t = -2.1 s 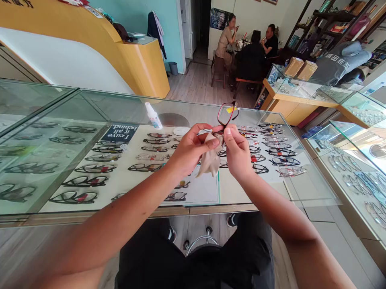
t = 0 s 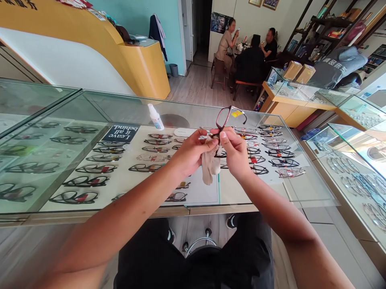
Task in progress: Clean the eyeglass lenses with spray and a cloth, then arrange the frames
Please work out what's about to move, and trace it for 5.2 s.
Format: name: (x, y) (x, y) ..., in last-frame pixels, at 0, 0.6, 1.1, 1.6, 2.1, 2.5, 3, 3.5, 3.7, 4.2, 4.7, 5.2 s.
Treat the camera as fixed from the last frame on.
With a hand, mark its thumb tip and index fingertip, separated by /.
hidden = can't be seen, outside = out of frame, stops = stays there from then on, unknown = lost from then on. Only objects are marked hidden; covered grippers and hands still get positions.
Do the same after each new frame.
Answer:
dark red eyeglasses with yellow tag: (221, 130) (226, 129) (222, 131) (226, 131) (223, 131) (223, 131) (222, 132) (241, 123) (244, 122) (228, 129) (216, 137) (215, 110)
beige cleaning cloth: (209, 163) (215, 158) (215, 160) (216, 162) (210, 161) (213, 156) (212, 156) (194, 135) (183, 121) (148, 157) (148, 157) hidden
left hand: (220, 141)/(209, 135) (221, 140)/(222, 141) (220, 140)/(219, 144) (224, 147)/(223, 149) (219, 134)/(218, 143) (219, 135)/(219, 146) (216, 132)/(217, 145) (194, 116)/(195, 130) (187, 115)/(185, 119) (200, 127)/(192, 103) (211, 143)/(207, 118) (201, 113)/(183, 84)
right hand: (222, 131)/(210, 139) (225, 130)/(214, 136) (222, 132)/(211, 139) (226, 129)/(215, 140) (222, 132)/(211, 140) (222, 130)/(212, 139) (221, 133)/(213, 146) (246, 122)/(236, 130) (248, 123)/(239, 131) (236, 130)/(230, 145) (224, 144)/(221, 156) (230, 130)/(247, 104)

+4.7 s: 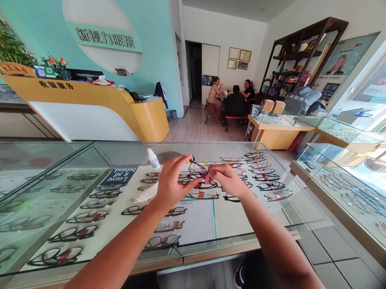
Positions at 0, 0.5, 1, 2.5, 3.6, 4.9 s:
dark red eyeglasses with yellow tag: (202, 170) (196, 151) (194, 109) (202, 110) (206, 114) (208, 115)
left hand: (199, 175)/(193, 156) (187, 154)/(172, 139) (189, 123)/(150, 90) (192, 126)/(164, 98) (195, 128)/(171, 104) (198, 130)/(173, 107)
right hand: (209, 175)/(207, 186) (210, 163)/(219, 144) (216, 123)/(234, 103) (219, 124)/(231, 110) (222, 127)/(230, 112) (223, 127)/(232, 113)

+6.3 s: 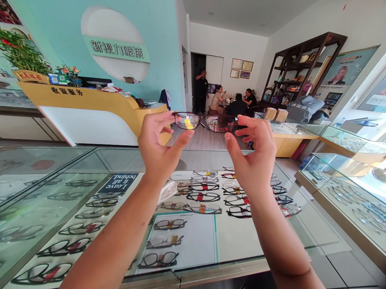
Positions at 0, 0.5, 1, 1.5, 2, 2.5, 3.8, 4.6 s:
dark red eyeglasses with yellow tag: (204, 122) (208, 125) (208, 125) (204, 123) (202, 122) (197, 122) (199, 174) (205, 180)
left hand: (195, 134)/(173, 114) (201, 140)/(175, 117) (201, 141)/(172, 115) (196, 140)/(169, 114) (196, 135)/(170, 114) (196, 138)/(164, 117) (193, 178)/(181, 164) (202, 186)/(194, 171)
right hand: (231, 137)/(235, 122) (233, 135)/(236, 125) (232, 135)/(235, 124) (235, 136)/(234, 121) (232, 137)/(233, 116) (225, 139)/(229, 117) (220, 173)/(219, 172) (207, 184)/(205, 185)

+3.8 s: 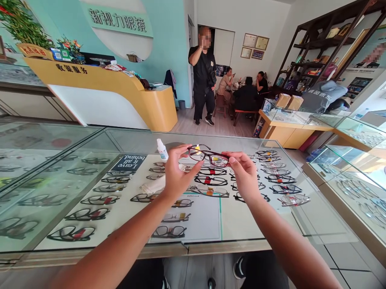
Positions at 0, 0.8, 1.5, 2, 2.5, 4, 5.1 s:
dark red eyeglasses with yellow tag: (207, 157) (213, 164) (210, 165) (210, 158) (211, 154) (218, 153) (218, 153)
white drawer with papers: hidden hidden hidden hidden hidden (239, 282) (259, 288)
left hand: (201, 162)/(188, 146) (210, 170)/(202, 154) (211, 172)/(203, 154) (213, 170)/(213, 170) (210, 158)/(206, 158) (243, 273)/(239, 278) outside
right hand: (230, 158)/(228, 157) (215, 169)/(214, 169) (214, 170)/(212, 171) (214, 167)/(212, 167) (213, 169)/(208, 163) (266, 157)/(263, 155) (373, 259)/(361, 255)

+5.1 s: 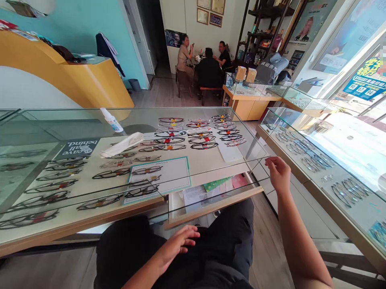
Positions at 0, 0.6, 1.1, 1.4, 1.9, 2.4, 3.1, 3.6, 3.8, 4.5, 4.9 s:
clear pink eyeglasses: (236, 142) (236, 142) (233, 142) (231, 146) (229, 179) (230, 153) stops
left hand: (194, 229)/(194, 230) (180, 207)/(177, 187) (179, 209)/(181, 191) (178, 208)/(182, 192) (178, 209)/(180, 196) (178, 208)/(179, 198) stops
right hand: (268, 160)/(265, 162) (236, 142)/(233, 143) (235, 145)/(235, 145) (234, 151)/(236, 153) (235, 183)/(237, 182) (231, 160)/(229, 156) (231, 159)/(229, 155) (233, 156)/(233, 157) (233, 155)/(233, 156) (231, 157)/(231, 153) (232, 156)/(229, 153)

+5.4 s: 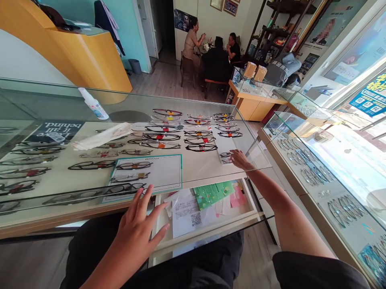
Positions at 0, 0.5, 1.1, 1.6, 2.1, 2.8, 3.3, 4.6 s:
black eyeglasses with red tag: (230, 134) (230, 134) (230, 134) (233, 139) (238, 145) (223, 213) (213, 159) (226, 145)
right hand: (228, 160)/(228, 155) (227, 166)/(224, 165) (232, 133)/(230, 133) (233, 140)/(233, 139) (239, 147)/(239, 146) (226, 218)/(225, 211) (216, 159)/(212, 160) (229, 149)/(226, 148)

